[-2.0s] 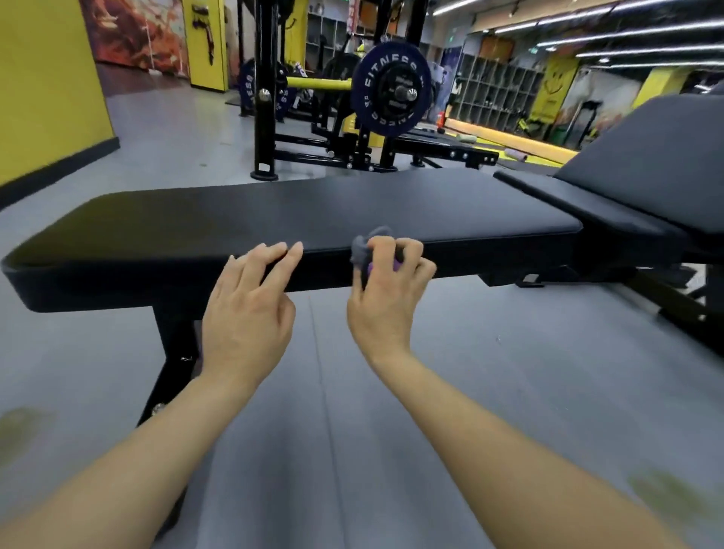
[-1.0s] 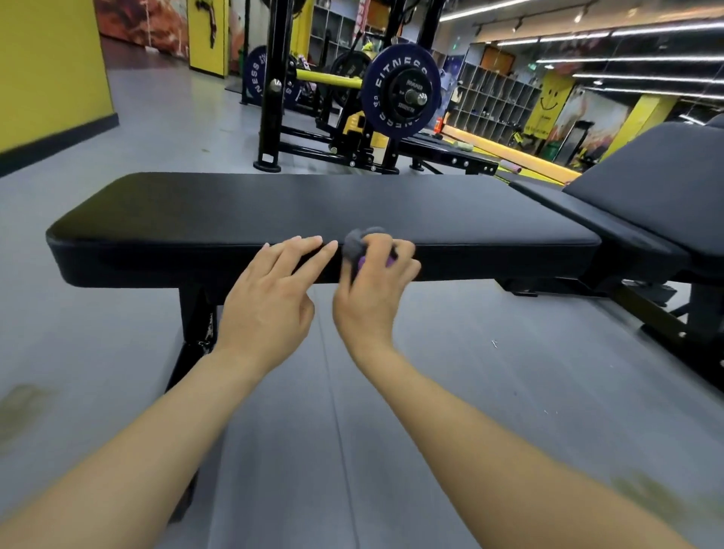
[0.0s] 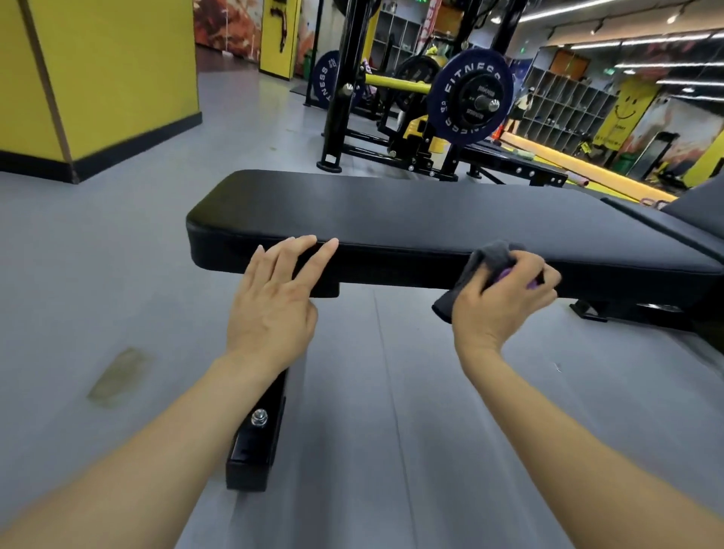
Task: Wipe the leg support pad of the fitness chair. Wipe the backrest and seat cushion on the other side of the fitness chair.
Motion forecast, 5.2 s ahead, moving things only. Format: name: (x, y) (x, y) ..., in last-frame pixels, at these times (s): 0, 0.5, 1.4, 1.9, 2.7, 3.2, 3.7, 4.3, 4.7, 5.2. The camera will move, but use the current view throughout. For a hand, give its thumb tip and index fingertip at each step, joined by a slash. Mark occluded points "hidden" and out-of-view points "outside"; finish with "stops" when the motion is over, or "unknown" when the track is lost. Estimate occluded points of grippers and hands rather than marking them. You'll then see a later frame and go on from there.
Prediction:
gray and purple cleaning cloth: (484, 277) (424, 281) (315, 255) (347, 266) (144, 255) (190, 382) (231, 512) hidden hidden hidden
left hand: (298, 299)/(325, 236) (259, 300)/(280, 233) (197, 297)/(202, 220) (196, 296)/(206, 224) (113, 318)/(106, 266) (136, 350)/(136, 328) (168, 483)/(173, 488) unknown
right hand: (486, 262)/(498, 261) (431, 268)/(442, 261) (305, 266)/(313, 255) (342, 269)/(350, 252) (140, 280)/(134, 251) (178, 351)/(173, 335) (215, 457)/(216, 433) unknown

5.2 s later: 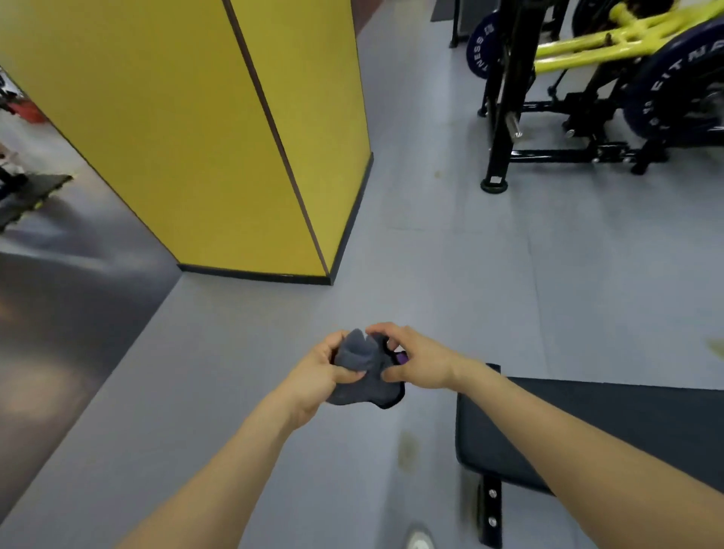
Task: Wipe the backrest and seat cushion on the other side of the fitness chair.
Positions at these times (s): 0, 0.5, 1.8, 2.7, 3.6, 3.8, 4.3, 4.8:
gray and purple cleaning cloth: (366, 369) (401, 227) (659, 98) outside outside outside outside outside
left hand: (363, 374)/(364, 347) (391, 227)/(384, 211) (658, 77)/(670, 76) outside outside outside outside outside
right hand: (381, 373)/(366, 333) (428, 218)/(437, 203) (692, 100)/(697, 95) outside outside outside outside outside

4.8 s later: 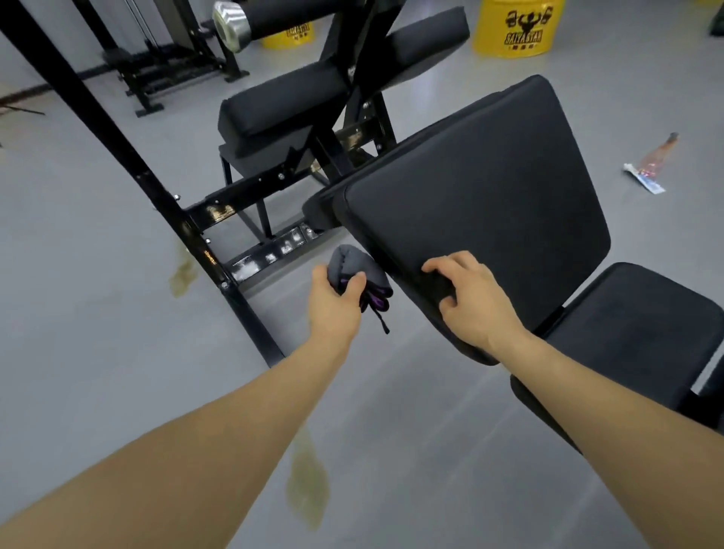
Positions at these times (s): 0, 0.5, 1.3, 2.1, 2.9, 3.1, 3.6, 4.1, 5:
gray and purple cleaning cloth: (361, 278) (368, 269) (377, 271) (361, 246) (395, 291) (367, 265) (411, 317) (446, 354) (462, 366)
left hand: (359, 271)/(349, 270) (382, 264)/(357, 265) (378, 257)/(369, 267) (357, 235)/(352, 244) (395, 297)/(395, 282) (360, 266)/(359, 259) (402, 313)/(404, 307) (439, 356)/(447, 359) (459, 369)/(459, 368)
right hand: (453, 296)/(425, 265) (448, 303)/(423, 266) (459, 319)/(429, 276) (463, 326)/(433, 281) (459, 342)/(440, 291) (472, 349)/(454, 298) (515, 370)/(500, 332) (506, 373)/(502, 333) (540, 399)/(538, 367)

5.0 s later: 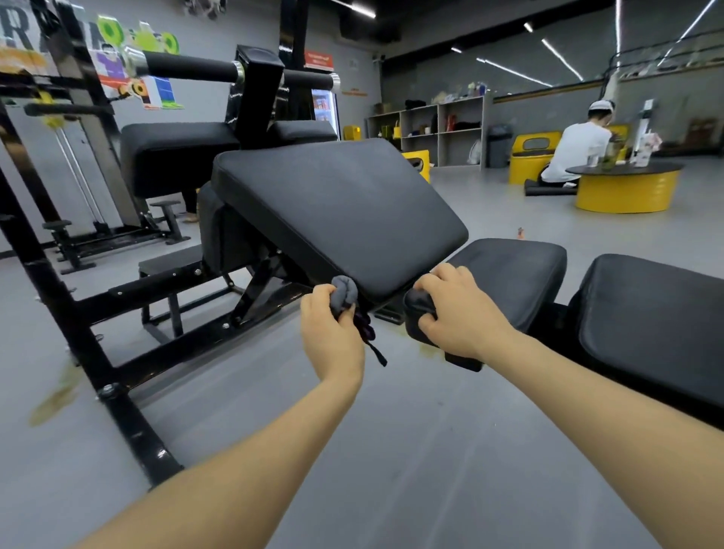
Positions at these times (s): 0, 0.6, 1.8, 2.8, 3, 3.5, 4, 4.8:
gray and purple cleaning cloth: (345, 299) (407, 317) (457, 378) (454, 347) (496, 366) (463, 353) (459, 354) (615, 413)
left hand: (344, 306)/(341, 300) (409, 321)/(406, 316) (454, 372)/(449, 366) (415, 353)/(412, 321) (415, 355)/(412, 323) (407, 356)/(411, 324) (419, 363)/(416, 326) (535, 397)/(547, 350)
right hand: (425, 309)/(417, 285) (471, 319)/(456, 300) (495, 372)/(482, 346) (492, 344)/(469, 319) (535, 374)/(510, 348) (499, 369)/(476, 333) (497, 368)/(471, 334) (668, 435)/(644, 404)

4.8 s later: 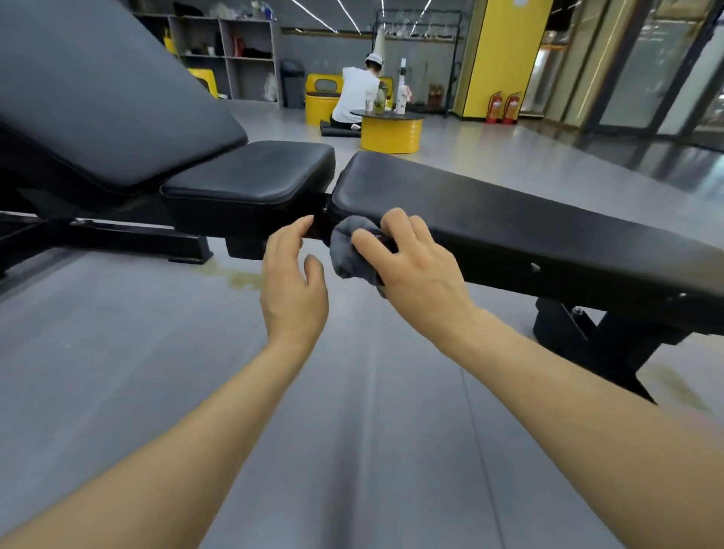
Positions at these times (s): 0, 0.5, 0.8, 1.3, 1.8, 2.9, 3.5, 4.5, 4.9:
gray and purple cleaning cloth: (358, 249) (358, 237) (479, 269) (515, 282) (515, 266) (509, 262) (614, 293) (677, 304) (635, 293)
left hand: (305, 258)/(310, 214) (338, 263)/(335, 206) (344, 264)/(334, 202) (391, 268)/(398, 214) (412, 280)/(432, 225) (418, 281)/(435, 222) (504, 296)/(532, 248) (546, 295)/(564, 254) (546, 296)/(565, 253)
right hand: (390, 257)/(372, 234) (371, 262)/(383, 211) (486, 262)/(507, 255) (530, 284)/(538, 265) (556, 259)/(521, 262) (537, 256)/(511, 260) (589, 316)/(617, 295) (661, 322)/(686, 290) (634, 305)/(640, 277)

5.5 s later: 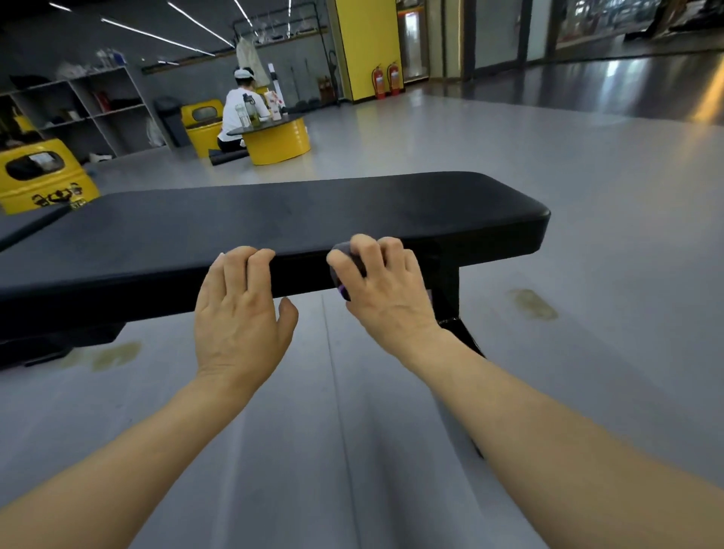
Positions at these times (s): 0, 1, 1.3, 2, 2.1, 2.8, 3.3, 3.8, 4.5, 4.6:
gray and purple cleaning cloth: (347, 267) (489, 252) (454, 233) (513, 258) (457, 264) (539, 250) (503, 247) (485, 246) (435, 244) (390, 246)
left hand: (280, 299)/(261, 254) (365, 286)/(369, 239) (390, 279)/(397, 234) (393, 272)/(403, 235) (392, 271)/(403, 236) (389, 271)/(405, 235) (390, 273)/(408, 233) (303, 300)/(325, 245) (247, 309)/(266, 252) (234, 312)/(256, 255)
right hand: (355, 275)/(339, 247) (493, 261)/(498, 228) (453, 250)/(464, 211) (511, 258)/(529, 240) (458, 270)/(480, 250) (537, 246)/(560, 232) (494, 256)/(511, 233) (492, 248)/(503, 227) (433, 252)/(449, 232) (381, 257)/(394, 234)

